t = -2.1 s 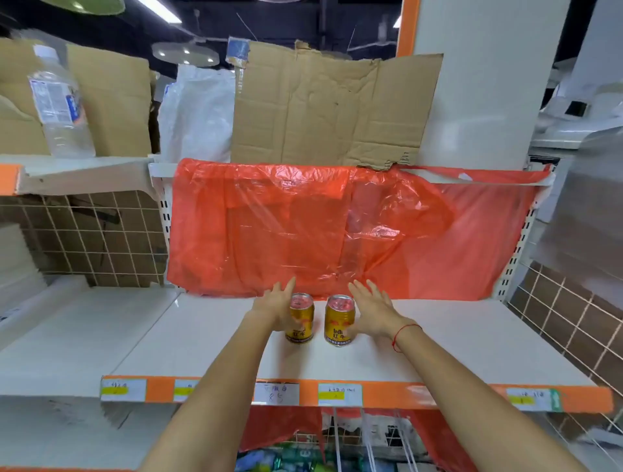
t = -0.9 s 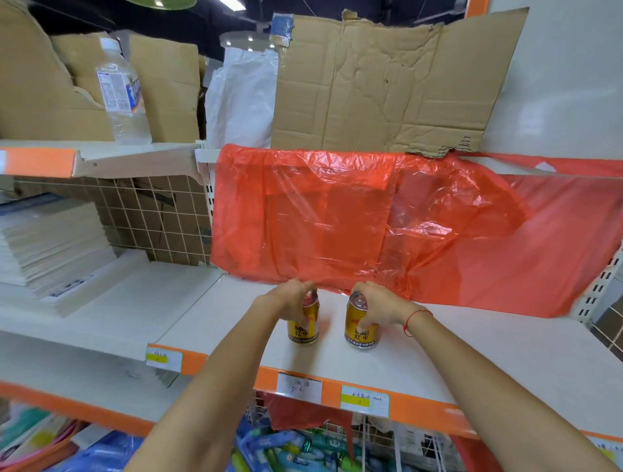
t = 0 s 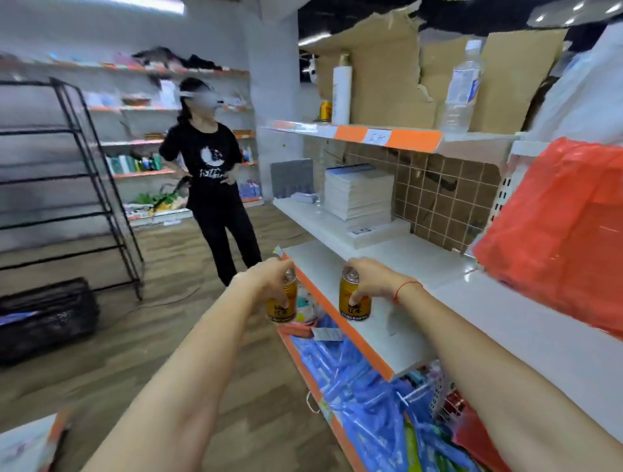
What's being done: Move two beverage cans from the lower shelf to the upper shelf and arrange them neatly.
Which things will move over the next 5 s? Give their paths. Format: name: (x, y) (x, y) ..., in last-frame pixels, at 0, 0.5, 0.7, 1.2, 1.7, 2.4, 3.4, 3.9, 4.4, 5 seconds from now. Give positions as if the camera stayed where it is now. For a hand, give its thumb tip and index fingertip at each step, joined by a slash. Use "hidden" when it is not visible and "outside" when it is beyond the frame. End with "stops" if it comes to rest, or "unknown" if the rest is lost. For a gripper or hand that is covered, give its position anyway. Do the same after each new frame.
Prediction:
gold Red Bull can: (282, 298) (69, 343) outside outside outside outside outside outside hidden hidden
gold Red Bull can: (354, 295) (163, 312) (94, 324) outside outside outside outside outside outside outside
left hand: (287, 305)/(292, 269) (79, 350)/(79, 306) outside outside outside outside unknown
right hand: (348, 303)/(345, 270) (153, 321)/(147, 285) (83, 334)/(70, 298) outside outside outside outside outside outside outside

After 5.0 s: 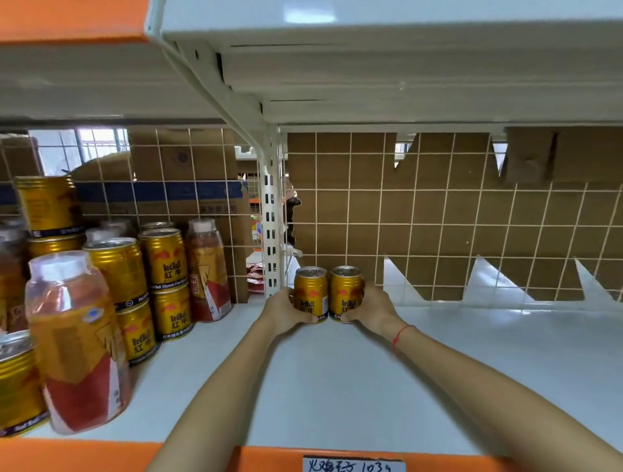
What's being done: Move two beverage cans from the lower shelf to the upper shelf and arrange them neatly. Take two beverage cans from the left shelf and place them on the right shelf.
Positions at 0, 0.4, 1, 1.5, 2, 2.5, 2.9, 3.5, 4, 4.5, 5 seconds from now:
left hand: (317, 320)/(304, 298) (317, 316)/(304, 295) (316, 314)/(303, 296) (317, 316)/(308, 295) (313, 294)/(306, 271) (290, 282)/(277, 266) (223, 303)/(209, 279) outside outside outside outside
right hand: (335, 319)/(352, 288) (336, 314)/(350, 289) (335, 313)/(349, 285) (336, 314)/(351, 285) (342, 303)/(351, 285) (351, 297)/(345, 288) (308, 324)/(307, 286) (18, 387)/(49, 312) outside (3, 244)/(45, 204) (87, 225)/(122, 204)

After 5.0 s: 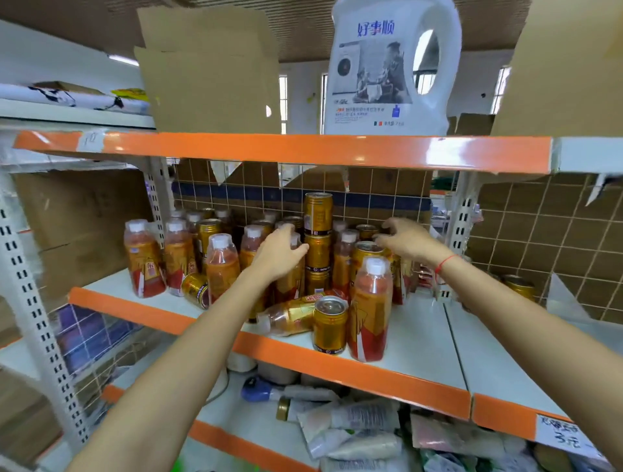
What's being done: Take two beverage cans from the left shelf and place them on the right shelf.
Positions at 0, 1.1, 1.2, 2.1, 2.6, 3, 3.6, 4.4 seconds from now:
gold Red Bull can: (317, 212) (319, 212) (319, 212) (307, 202) (305, 244) (379, 300) (450, 314) (498, 344)
gold Red Bull can: (366, 257) (369, 253) (369, 253) (384, 249) (411, 276) (451, 308) (532, 336) (587, 363)
left hand: (308, 242)/(292, 221) (327, 226)/(300, 199) (330, 226)/(305, 203) (322, 219)/(297, 192) (313, 263)/(297, 223) (377, 329)/(381, 268) (451, 342)/(455, 275) (505, 367)/(498, 310)

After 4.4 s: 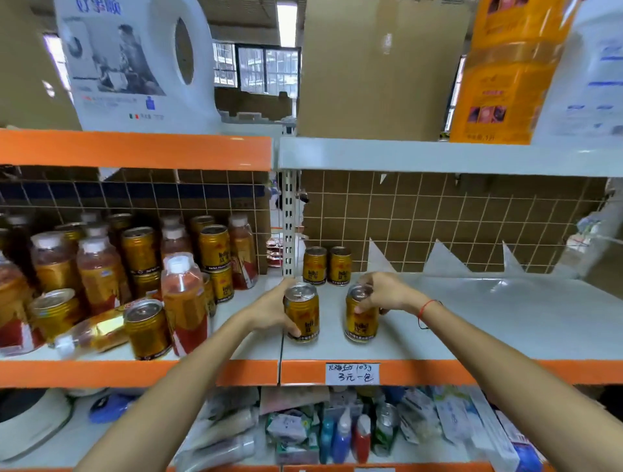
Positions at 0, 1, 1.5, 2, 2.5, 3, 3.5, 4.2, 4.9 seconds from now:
gold Red Bull can: (302, 312) (314, 314) (317, 312) (313, 243) (312, 237) stops
gold Red Bull can: (361, 313) (365, 315) (363, 312) (355, 236) (348, 235) (347, 235) stops
left hand: (301, 332)/(304, 283) (329, 340)/(304, 291) (333, 327)/(314, 287) (324, 254)/(301, 224) (323, 248)/(304, 223) (324, 245)/(307, 220) (326, 245)/(306, 219) (325, 246)/(307, 219) (323, 259)/(318, 246)
right hand: (353, 309)/(357, 293) (360, 335)/(370, 292) (352, 327)/(364, 288) (344, 249)/(363, 222) (339, 245)/(355, 220) (337, 246)/(350, 225) (332, 247)/(342, 226) (334, 246)/(342, 229) (346, 260)/(344, 251)

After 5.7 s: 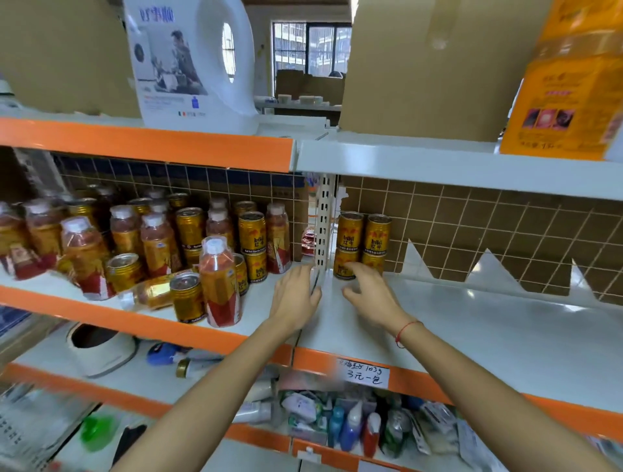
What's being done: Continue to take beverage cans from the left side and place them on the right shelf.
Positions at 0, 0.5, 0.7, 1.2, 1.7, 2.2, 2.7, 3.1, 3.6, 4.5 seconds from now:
left hand: (316, 282)/(312, 259) (207, 305)/(203, 283) (152, 317)/(151, 293) (98, 307)/(99, 288) (94, 284)/(91, 268) (103, 256)/(100, 234) (132, 260)/(133, 230) (133, 273)/(143, 244) (126, 281)/(146, 250) (128, 279)/(145, 250)
right hand: (343, 284)/(345, 260) (245, 303)/(251, 274) (197, 311)/(205, 279) (143, 299)/(151, 268) (132, 280)/(137, 252) (155, 249)/(161, 226) (182, 230)/(191, 207) (190, 226)/(185, 196) (183, 238)/(181, 202) (180, 235)/(181, 204)

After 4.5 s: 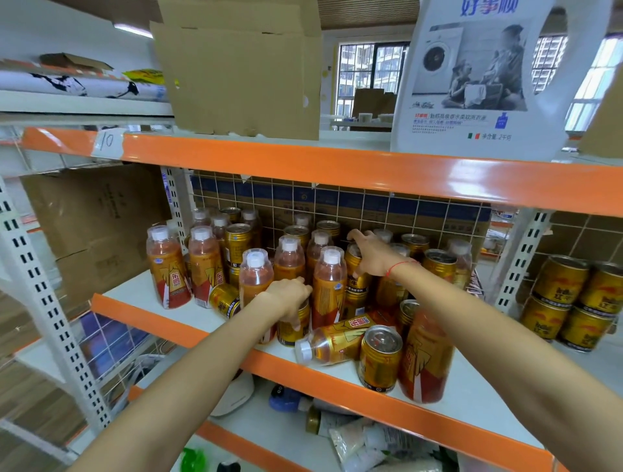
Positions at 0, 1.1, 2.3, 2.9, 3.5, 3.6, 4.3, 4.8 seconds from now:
gold Red Bull can: (294, 321) (302, 325) (528, 442) outside (599, 387) (601, 386) (589, 360) (578, 352)
gold Red Bull can: (357, 267) (365, 301) (613, 428) outside outside outside (612, 362) (605, 355)
left hand: (298, 325)/(307, 289) (308, 331)/(317, 291) (500, 433)/(532, 387) (588, 400)/(618, 372) (571, 383)/(606, 357) (600, 395)/(596, 337) (589, 363)/(571, 318) (577, 371)/(549, 319)
right hand: (353, 275)/(348, 237) (363, 305)/(350, 258) (621, 442)/(586, 364) outside outside/(615, 342) outside/(622, 337) (607, 374)/(617, 333) (600, 375)/(619, 338)

